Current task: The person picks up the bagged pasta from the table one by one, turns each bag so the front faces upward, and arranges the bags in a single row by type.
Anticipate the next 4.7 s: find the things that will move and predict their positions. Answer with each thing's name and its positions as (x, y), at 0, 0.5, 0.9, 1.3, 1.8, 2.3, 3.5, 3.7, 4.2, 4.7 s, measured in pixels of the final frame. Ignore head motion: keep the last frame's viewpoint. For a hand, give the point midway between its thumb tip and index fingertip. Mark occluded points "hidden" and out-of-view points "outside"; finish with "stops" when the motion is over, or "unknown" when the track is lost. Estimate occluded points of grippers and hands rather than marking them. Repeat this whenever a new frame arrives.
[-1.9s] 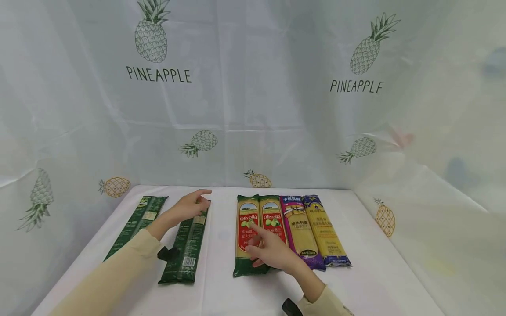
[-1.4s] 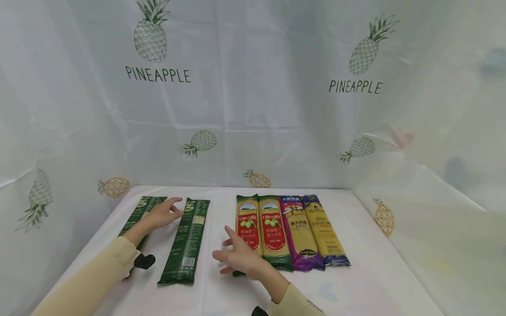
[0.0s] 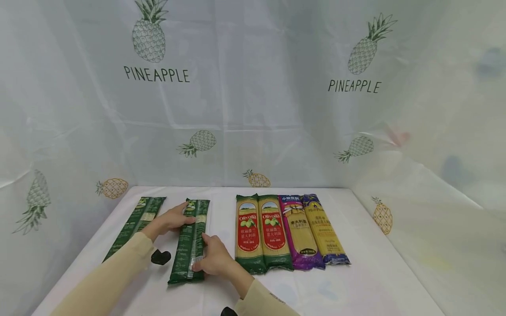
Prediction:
green Olivoilà pasta bag: (192, 240) (216, 232) (234, 231) (240, 226) (243, 226) stops
left hand: (190, 212) (210, 202) (228, 198) (233, 192) (237, 193) (246, 195) (242, 196) (243, 197) (249, 201) (244, 200)
right hand: (195, 254) (223, 246) (243, 247) (253, 236) (253, 236) (253, 235) (253, 237) (252, 237) (252, 236) (253, 232)

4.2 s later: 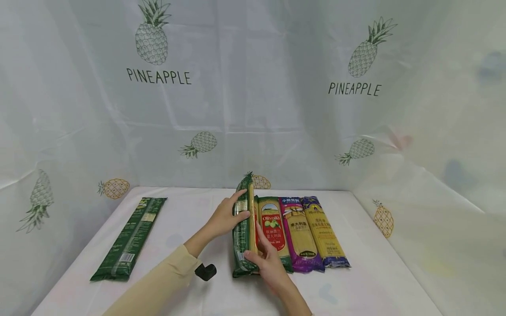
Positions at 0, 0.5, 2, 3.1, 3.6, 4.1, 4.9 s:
green Olivoilà pasta bag: (245, 225) (243, 224) (247, 226) (244, 230) (244, 230) (240, 234) (225, 233)
left hand: (249, 202) (244, 201) (251, 203) (242, 203) (241, 199) (235, 202) (220, 205)
right hand: (251, 237) (253, 234) (251, 237) (253, 236) (252, 237) (247, 239) (230, 237)

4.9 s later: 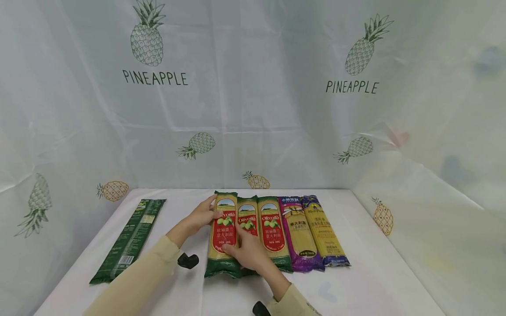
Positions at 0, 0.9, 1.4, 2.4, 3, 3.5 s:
left hand: (219, 205) (217, 209) (217, 210) (219, 211) (217, 214) (195, 208)

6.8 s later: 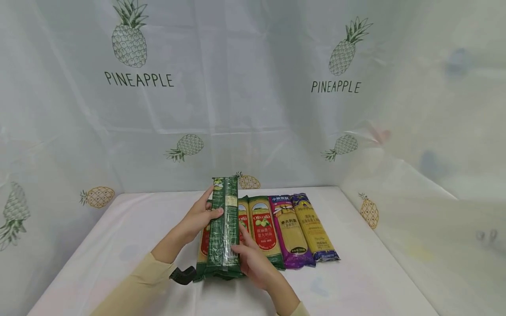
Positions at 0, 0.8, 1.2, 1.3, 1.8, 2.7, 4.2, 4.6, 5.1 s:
green Olivoilà pasta bag: (224, 226) (236, 226) (237, 225) (237, 225) (235, 226) (240, 226) stops
left hand: (217, 198) (232, 201) (235, 203) (235, 203) (232, 203) (237, 206) (231, 203) (234, 203) (237, 202)
right hand: (235, 235) (247, 235) (245, 235) (245, 235) (247, 231) (247, 233) stops

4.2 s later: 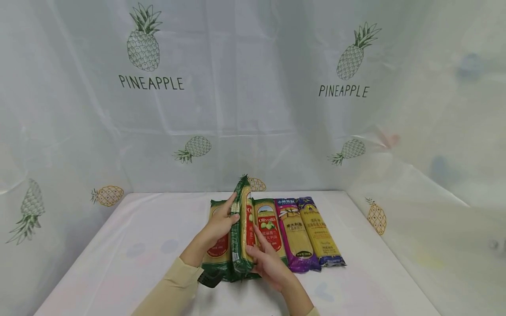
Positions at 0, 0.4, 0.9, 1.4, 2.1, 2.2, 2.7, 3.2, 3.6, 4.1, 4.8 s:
green Olivoilà pasta bag: (244, 226) (244, 226) (245, 227) (243, 227) (244, 230) (244, 230) (243, 231) (239, 232) (232, 234) (221, 234) (198, 234)
left hand: (238, 204) (240, 204) (244, 204) (239, 205) (237, 207) (237, 207) (234, 202) (229, 203) (226, 205) (216, 204) (193, 207)
right hand: (251, 236) (251, 236) (251, 237) (248, 236) (252, 236) (252, 237) (251, 236) (245, 237) (240, 239) (229, 238) (203, 237)

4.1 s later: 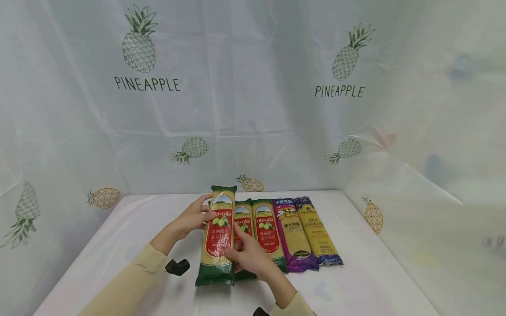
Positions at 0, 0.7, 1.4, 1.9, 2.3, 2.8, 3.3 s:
green Olivoilà pasta bag: (219, 234) (196, 235) (188, 240) (188, 240) (188, 241) (188, 240) hidden
left hand: (214, 205) (191, 208) (184, 218) stops
right hand: (227, 239) (201, 238) (192, 244) stops

